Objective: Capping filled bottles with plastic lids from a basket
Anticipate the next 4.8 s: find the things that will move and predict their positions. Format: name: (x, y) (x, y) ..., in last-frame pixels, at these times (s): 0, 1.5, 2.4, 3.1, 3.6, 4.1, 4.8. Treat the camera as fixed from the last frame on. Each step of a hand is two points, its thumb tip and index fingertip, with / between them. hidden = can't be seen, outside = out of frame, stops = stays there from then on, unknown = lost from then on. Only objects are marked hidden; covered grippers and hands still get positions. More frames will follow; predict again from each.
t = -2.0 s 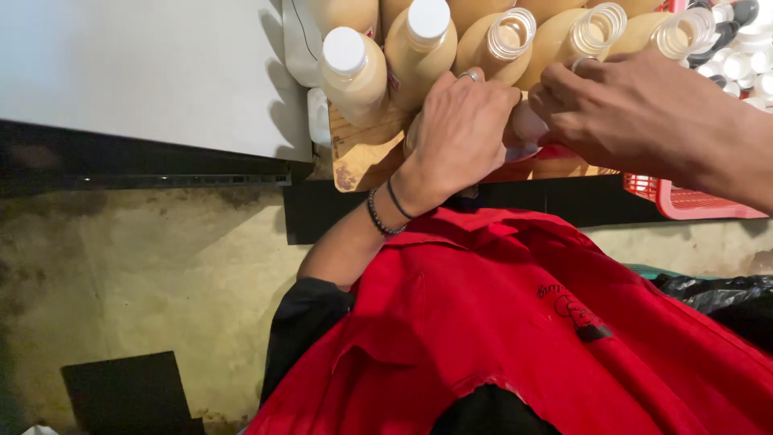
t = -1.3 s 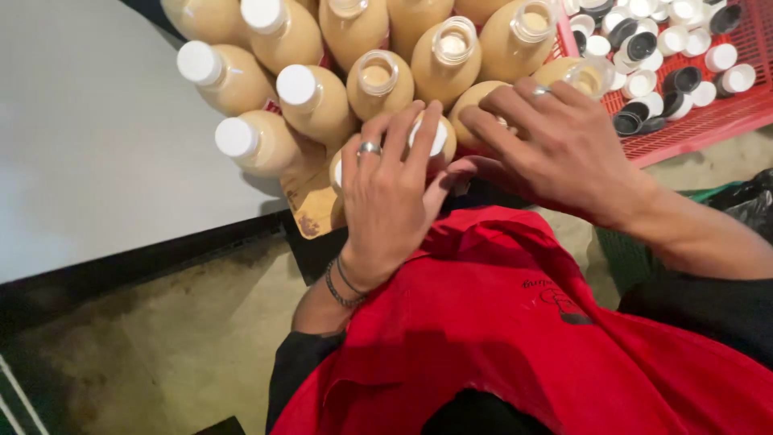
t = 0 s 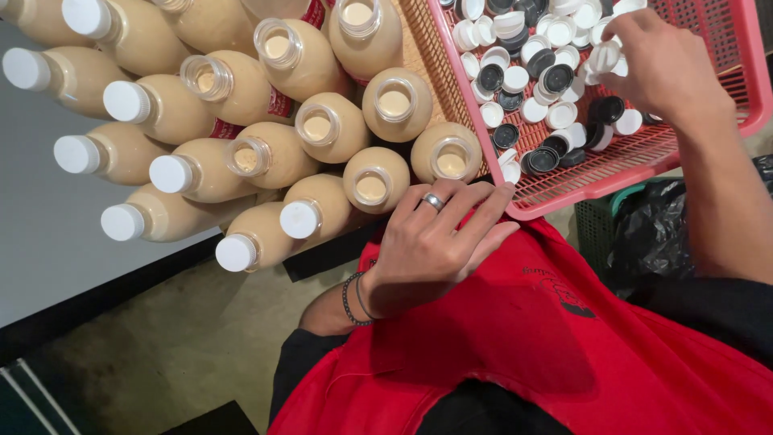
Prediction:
white plastic bottle cap: (605, 57) (246, 139) (234, 154) stops
white plastic bottle cap: hidden hidden hidden hidden (508, 49) (558, 61) (581, 44)
left hand: (518, 219)/(506, 186) (259, 154)/(231, 154) (234, 174)/(218, 174) (409, 170)/(388, 141) (420, 171)/(396, 144) (378, 192)/(351, 166) (207, 194)/(165, 177)
right hand: (603, 77)/(612, 37) (241, 160)/(266, 114) (220, 171)/(241, 121) (526, 63)/(503, 46) (521, 69)/(520, 31) (557, 85)/(583, 53) (549, 71)/(568, 30)

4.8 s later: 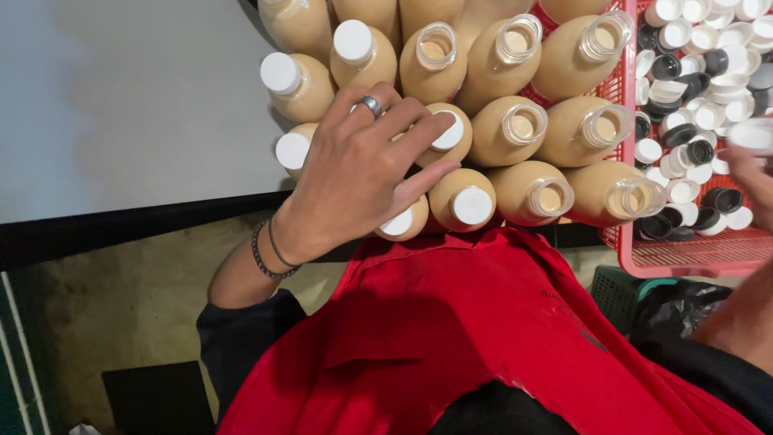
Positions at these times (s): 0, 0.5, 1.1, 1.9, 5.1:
white plastic bottle cap: (751, 135) (626, 100) (415, 41) (421, 40) (455, 39)
left hand: (458, 154)/(440, 126) (418, 73)/(396, 30) (435, 57)/(411, 40) (446, 67)/(407, 43) (634, 136)/(641, 88)

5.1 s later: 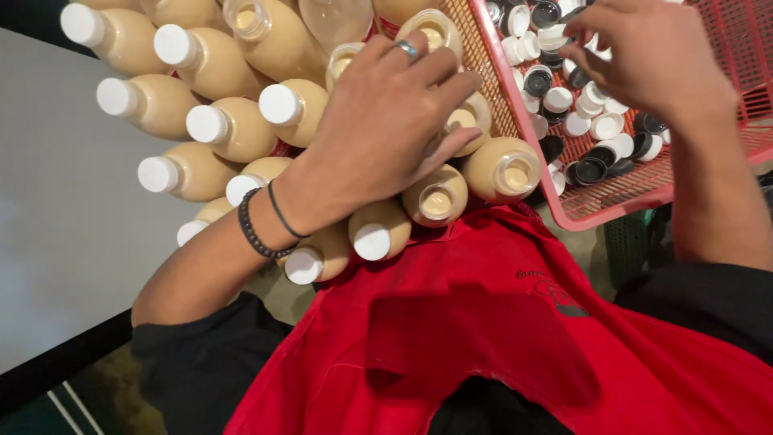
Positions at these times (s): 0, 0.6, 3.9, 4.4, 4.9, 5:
white plastic bottle cap: hidden (538, 42) hidden hidden (249, 4) (249, 4)
left hand: (475, 133)/(455, 92) (532, 127)/(513, 91) unknown
right hand: (569, 48)/(578, 35) (528, 64)/(538, 45) unknown

